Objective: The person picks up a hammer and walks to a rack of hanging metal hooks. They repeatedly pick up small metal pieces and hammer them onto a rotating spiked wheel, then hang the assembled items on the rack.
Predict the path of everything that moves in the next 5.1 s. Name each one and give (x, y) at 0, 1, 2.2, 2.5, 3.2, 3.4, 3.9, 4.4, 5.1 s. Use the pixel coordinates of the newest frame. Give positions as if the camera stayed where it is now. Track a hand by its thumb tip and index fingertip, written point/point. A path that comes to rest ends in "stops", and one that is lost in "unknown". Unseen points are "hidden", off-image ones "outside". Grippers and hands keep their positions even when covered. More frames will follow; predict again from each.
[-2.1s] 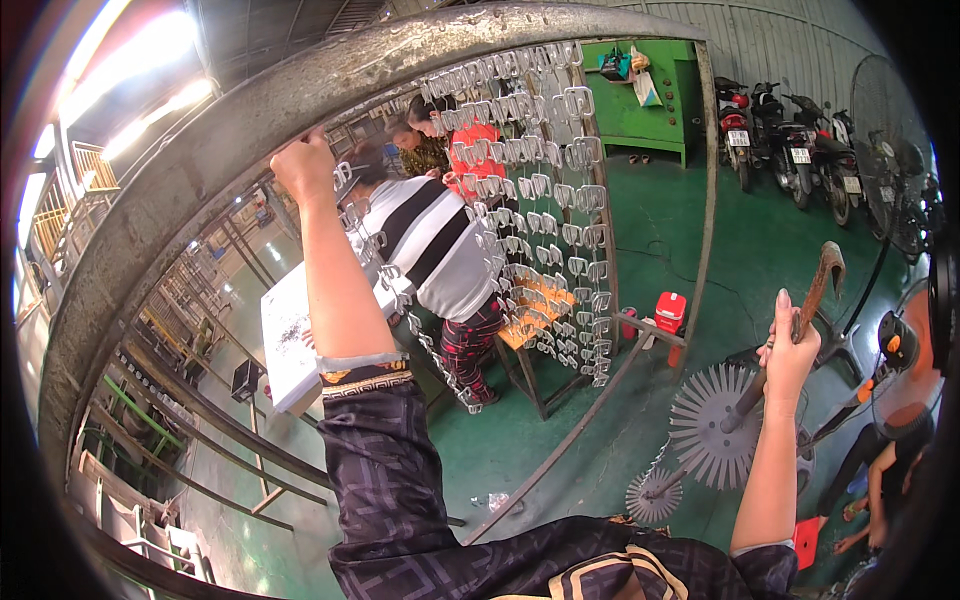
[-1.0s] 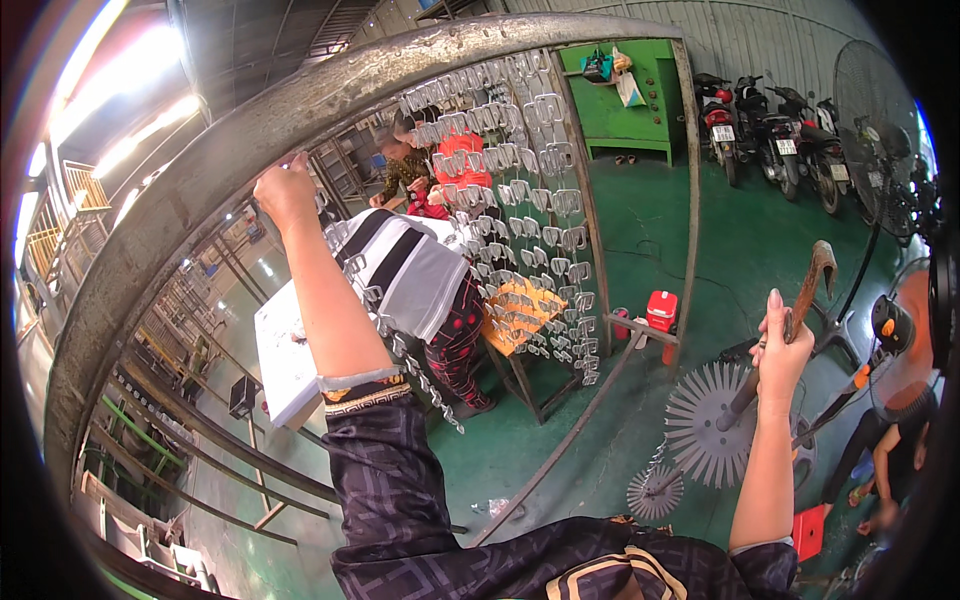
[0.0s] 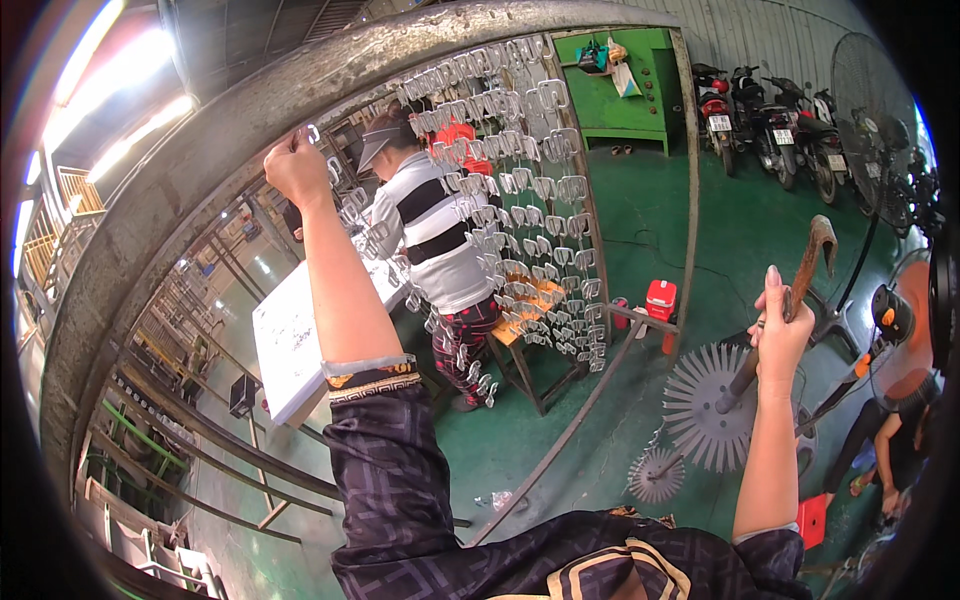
wire string of metal buckles: (402, 279) (426, 289) (458, 305) (511, 337) (615, 445) (635, 451) (637, 463) (639, 465) (629, 455)
left hand: (305, 126)/(297, 127) (307, 125)/(306, 123) (363, 160)/(356, 163) (443, 216)/(438, 216) (624, 410)/(620, 404) (639, 429)/(637, 424) (647, 438)/(644, 433) (645, 442)/(650, 429) (631, 421)/(636, 419)
right hand: (773, 270)/(765, 305) (766, 267)/(756, 304) (765, 264)/(757, 300) (771, 264)/(764, 304) (791, 263)/(782, 304) (791, 267)/(783, 307) (790, 276)/(779, 322) stops

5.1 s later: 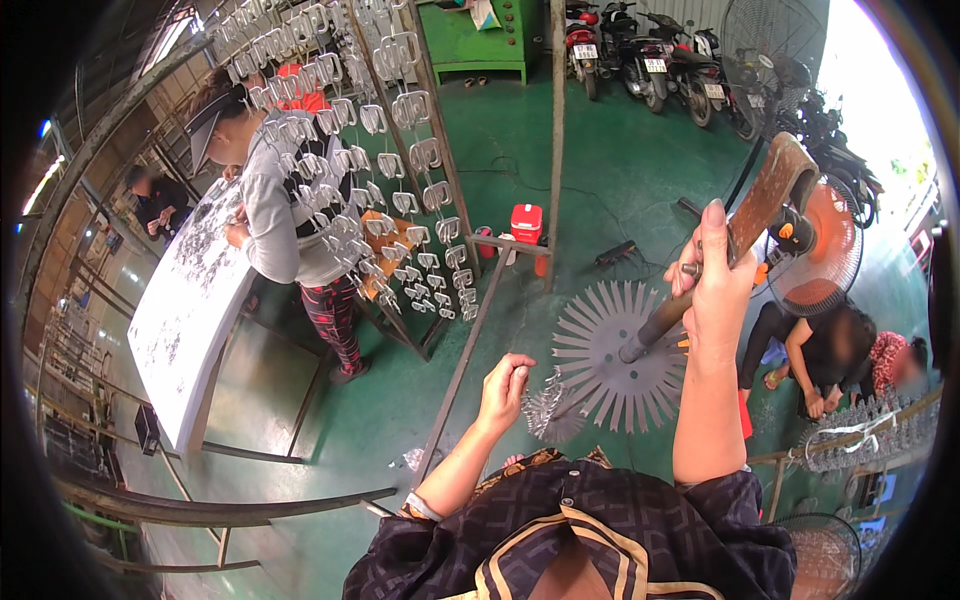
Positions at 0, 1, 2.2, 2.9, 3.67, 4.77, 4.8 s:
hooked metal rod with spiked wheels: (631, 349) (630, 342) (627, 352) (611, 370) (612, 371) (627, 364) (628, 364)
left hand: (525, 368)/(530, 364) (556, 334)/(537, 352) (550, 346)/(546, 357) (549, 346)/(548, 342) (537, 346)/(545, 355) (541, 356)/(544, 346) (541, 356)/(544, 347)
right hand: (715, 201)/(696, 248) (706, 205)/(690, 249) (696, 222)/(682, 260) (686, 225)/(670, 246) (679, 240)/(666, 259) (678, 248)/(669, 287) (678, 248)/(669, 287)

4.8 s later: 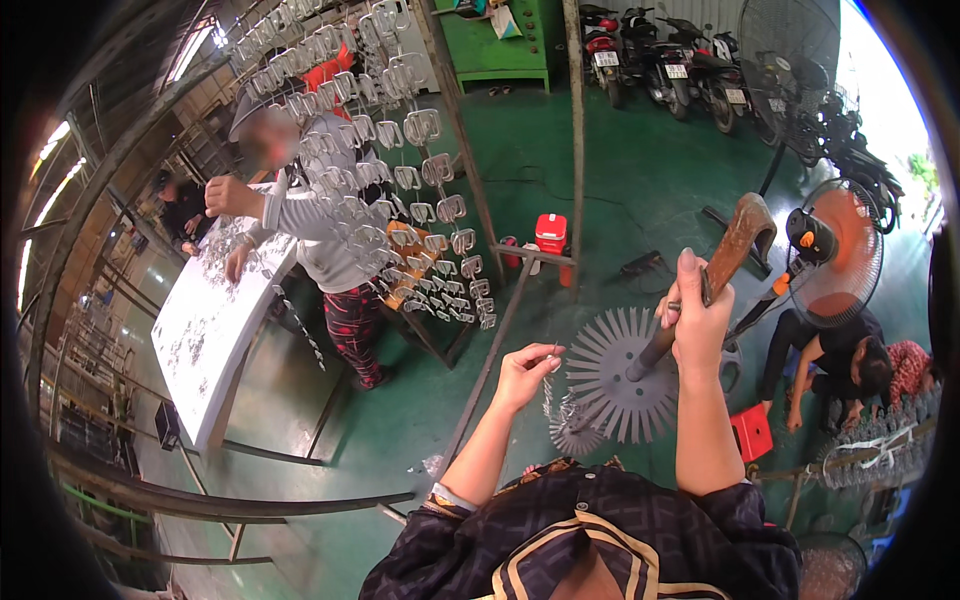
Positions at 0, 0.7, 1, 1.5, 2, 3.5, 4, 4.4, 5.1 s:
hooked metal rod with spiked wheels: (638, 369) (635, 367) (634, 368) (628, 370) (623, 368) (612, 375) (607, 377) (616, 379) (621, 376)
wire string of metal buckles: (547, 399) (552, 412) (549, 413) (560, 415) (561, 413) (526, 411) (530, 411) (536, 413) (541, 411)
left hand: (558, 360)/(561, 352) (562, 381)/(562, 374) (563, 385)/(565, 378) (567, 387)/(565, 377) (569, 390)/(560, 365) (494, 483)/(491, 481) (479, 488)/(478, 488) (477, 481)/(476, 482) (486, 482)/(484, 481)
right hand: (689, 251)/(681, 291) (692, 251)/(682, 290) (690, 251)/(681, 290) (693, 249)/(686, 292) (690, 248)/(682, 285) (666, 307)/(658, 328) (653, 314)/(646, 333) (667, 314)/(659, 333) (671, 311)/(663, 329)

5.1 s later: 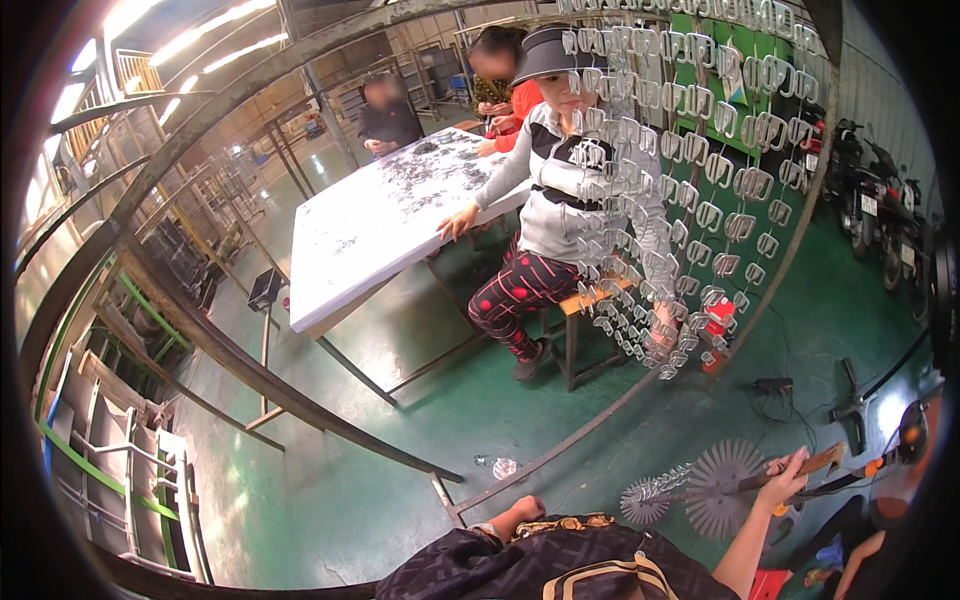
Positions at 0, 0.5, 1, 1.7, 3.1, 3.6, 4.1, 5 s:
wire string of metal buckles: hidden hidden hidden hidden (751, 239) (736, 230) (750, 251) (693, 411)
left hand: (544, 514)/(542, 511) (544, 513)/(543, 511) (545, 514)/(543, 511) (541, 513)/(540, 511) (789, 26)/(750, 4) outside (784, 11)/(769, 2) (706, 375)/(707, 368)

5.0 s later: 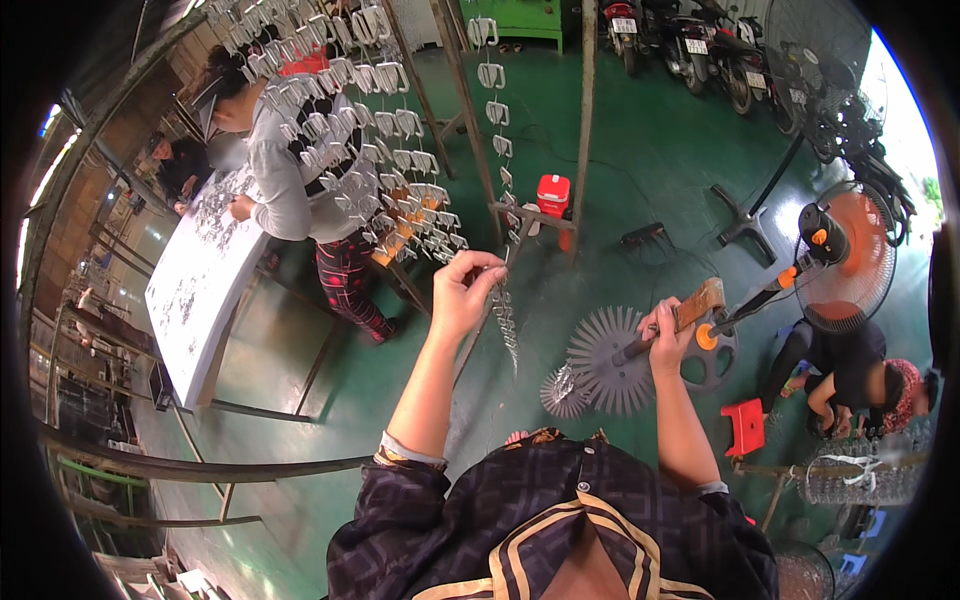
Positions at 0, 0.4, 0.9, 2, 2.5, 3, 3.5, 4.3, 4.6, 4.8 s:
wire string of metal buckles: (504, 315) (521, 347) (528, 373) (544, 390) (545, 399) (553, 403) stops
left hand: (501, 274)/(498, 266) (517, 325)/(515, 321) (533, 349)/(531, 345) (548, 373)/(548, 367) (556, 386)/(555, 383) (563, 395)/(564, 392) (568, 399)/(570, 396) stops
right hand: (662, 304)/(660, 317) (658, 304)/(653, 317) (662, 305)/(658, 317) (671, 305)/(661, 314) (673, 310)/(658, 316) (672, 313)/(657, 316) (668, 315)/(652, 318) (662, 319)/(646, 323) stops

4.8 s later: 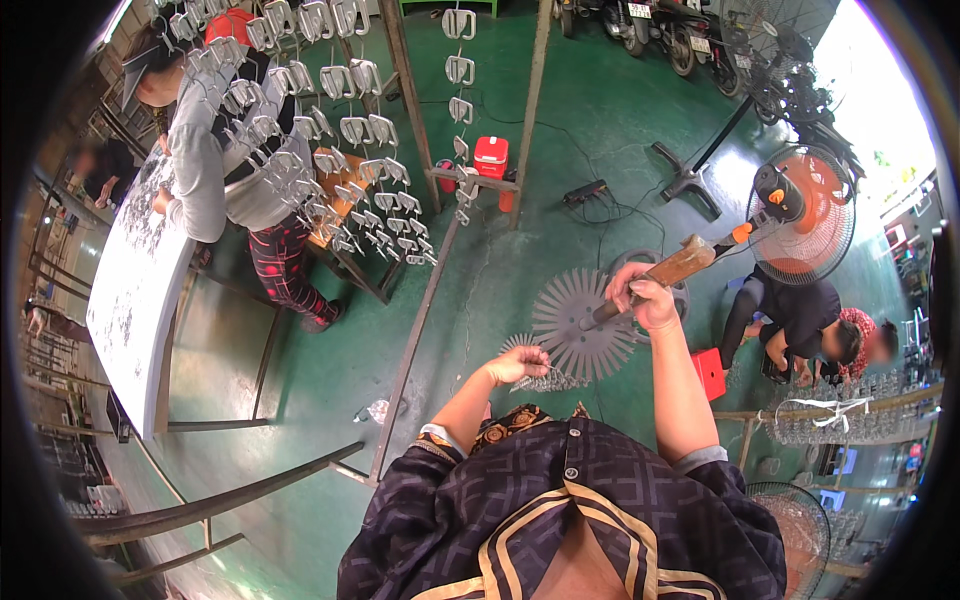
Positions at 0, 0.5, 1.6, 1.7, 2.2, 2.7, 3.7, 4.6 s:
wire string of metal buckles: (384, 138) (384, 138) (384, 138) (377, 63) (363, 82) (421, 79) (531, 363) (540, 390)
right hand: (639, 288)/(620, 291) (632, 291)/(621, 286) (613, 281)/(613, 280) (615, 282)/(615, 281) (616, 284)/(617, 283) (619, 283)/(620, 280) (623, 260)/(621, 268) (635, 275)/(629, 291)

